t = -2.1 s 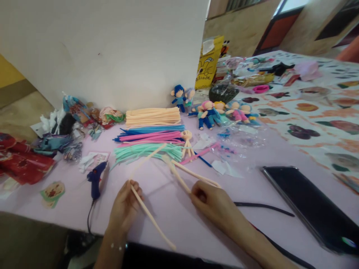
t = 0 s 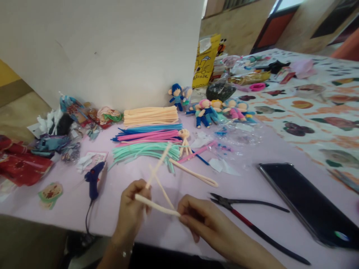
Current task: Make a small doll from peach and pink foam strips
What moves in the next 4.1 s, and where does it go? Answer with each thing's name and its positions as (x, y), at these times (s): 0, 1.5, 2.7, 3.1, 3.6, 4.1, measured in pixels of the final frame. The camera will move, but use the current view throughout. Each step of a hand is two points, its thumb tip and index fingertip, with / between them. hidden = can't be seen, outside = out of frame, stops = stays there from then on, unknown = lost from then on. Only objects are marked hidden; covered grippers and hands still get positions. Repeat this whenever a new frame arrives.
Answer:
peach pipe-cleaner strip: (140, 196) (172, 202) (169, 199) (172, 202) (175, 203) (176, 203)
peach pipe-cleaner strip: (163, 191) (161, 191) (161, 193) (165, 198) (173, 201) (174, 201)
left hand: (149, 187)/(149, 193) (177, 202)/(172, 205) (171, 203)/(167, 206) (173, 208)/(172, 209) (175, 205)/(171, 207) (173, 190)/(166, 201)
right hand: (177, 215)/(183, 222) (180, 202)/(175, 209) (174, 200)/(171, 203) (171, 205)/(174, 205) (170, 203)/(176, 202) (172, 202)/(179, 200)

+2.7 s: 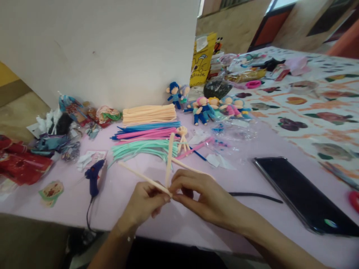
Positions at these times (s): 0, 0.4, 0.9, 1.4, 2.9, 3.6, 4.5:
peach pipe-cleaner strip: (168, 192) (170, 195) (173, 195) (174, 195) (179, 200) (175, 195) (175, 193)
peach pipe-cleaner strip: (160, 187) (164, 191) (171, 194) (172, 194) (177, 196) (174, 192) (174, 190)
left hand: (170, 196)/(166, 199) (171, 201)/(170, 202) (173, 198)/(169, 200) (171, 183)/(165, 194) (180, 192)/(175, 201) (178, 188)/(170, 195) (175, 185)/(171, 197)
right hand: (173, 192)/(170, 195) (169, 198)/(172, 197) (168, 195)/(174, 194) (170, 193)/(177, 192) (185, 196)/(180, 208) (172, 195)/(178, 200) (175, 193)/(178, 202)

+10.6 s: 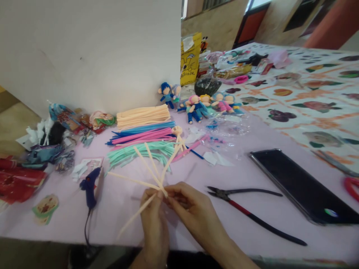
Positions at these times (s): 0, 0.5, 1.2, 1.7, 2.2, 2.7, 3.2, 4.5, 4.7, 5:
peach pipe-cleaner strip: (161, 188) (164, 192) (166, 195) (166, 197) (169, 199) (171, 205) (172, 209) (173, 203) stops
peach pipe-cleaner strip: (159, 188) (162, 192) (164, 196) (164, 198) (167, 199) (169, 205) (169, 209) (170, 205) stops
folded peach pipe-cleaner strip: (158, 179) (160, 180) (157, 185) (157, 185) (160, 186) (163, 188) (164, 191) stops
left hand: (162, 189)/(162, 197) (163, 191)/(162, 191) (165, 195)/(165, 199) (165, 197)/(164, 201) (168, 199)/(168, 201) (175, 205)/(171, 207) (174, 208)/(171, 213) (176, 205)/(177, 207) (179, 208)/(176, 208) (174, 205)/(173, 208)
right hand: (166, 194)/(162, 195) (171, 192)/(171, 197) (172, 191)/(174, 199) (169, 194)/(169, 196) (169, 193)/(170, 204) (175, 199)/(176, 211) (181, 207)/(173, 200) (170, 197)/(175, 197) (168, 201)/(177, 204) (170, 195)/(176, 202)

